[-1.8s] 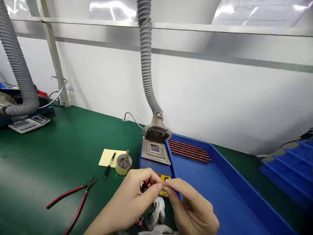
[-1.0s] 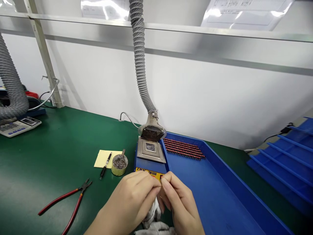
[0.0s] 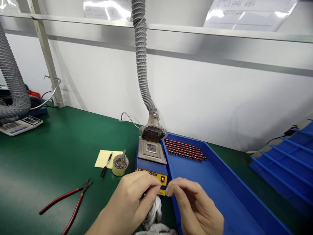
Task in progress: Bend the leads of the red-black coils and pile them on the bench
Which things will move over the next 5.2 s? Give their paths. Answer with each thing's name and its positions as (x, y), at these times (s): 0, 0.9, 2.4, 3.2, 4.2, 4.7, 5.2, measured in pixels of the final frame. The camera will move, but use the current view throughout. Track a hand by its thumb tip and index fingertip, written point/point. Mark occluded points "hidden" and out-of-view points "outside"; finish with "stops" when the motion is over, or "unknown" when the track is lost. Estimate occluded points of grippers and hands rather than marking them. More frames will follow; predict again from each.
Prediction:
bunch of red-black coils: hidden hidden hidden hidden hidden (147, 193) (146, 177)
left hand: (158, 183)/(162, 194) (160, 188)/(163, 196) (160, 187)/(164, 197) (159, 186)/(163, 197) (162, 191)/(164, 197) (161, 189)/(164, 201) (155, 180)/(155, 159)
right hand: (174, 185)/(169, 189) (165, 193)/(164, 189) (167, 190)/(161, 193) (173, 187)/(168, 201) (170, 182)/(169, 204) (166, 193)/(164, 196) (172, 180)/(171, 191)

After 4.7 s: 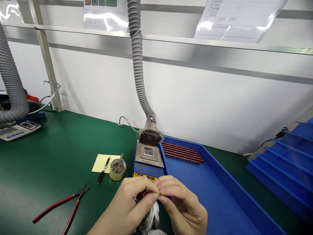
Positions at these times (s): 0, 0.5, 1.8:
bunch of red-black coils: (141, 195) (141, 179) (139, 187)
left hand: (155, 191)/(157, 202) (149, 182)/(149, 162) (145, 172)/(145, 177)
right hand: (159, 194)/(157, 196) (166, 181)/(164, 193) (142, 186)/(143, 184)

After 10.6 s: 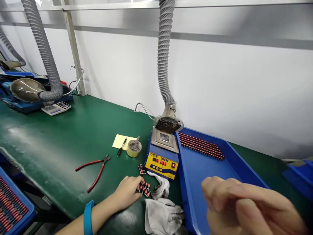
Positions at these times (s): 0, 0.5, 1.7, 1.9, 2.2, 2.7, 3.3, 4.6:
bunch of red-black coils: (141, 188) (140, 178) (171, 156) (172, 161) (175, 171) (173, 170) (172, 169) (160, 160)
left hand: (141, 195)/(143, 185) (146, 188)/(145, 182) (181, 159)/(175, 141) (188, 169)/(180, 149) (183, 187)/(182, 155) (182, 182)/(179, 154) (183, 181)/(179, 156) (173, 158)/(170, 166)
right hand: (244, 200)/(232, 194) (197, 172)/(190, 186) (177, 158)/(174, 152) (193, 160)/(188, 161) (184, 162)/(181, 173) (179, 163)/(175, 170) (181, 164)/(177, 172) (178, 167)/(180, 161)

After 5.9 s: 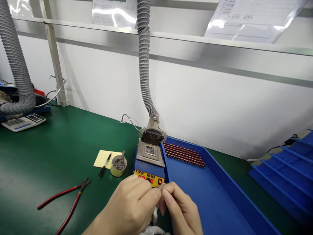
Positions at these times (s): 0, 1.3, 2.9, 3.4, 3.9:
bunch of red-black coils: hidden hidden (143, 194) (150, 182) (140, 185)
left hand: (153, 193)/(158, 204) (157, 191)/(160, 204) (154, 191)/(156, 201) (159, 188)/(160, 173) (125, 155)/(127, 161)
right hand: (163, 189)/(162, 209) (165, 197)/(163, 198) (177, 187)/(174, 194) (155, 183)/(152, 175) (144, 186)/(144, 183)

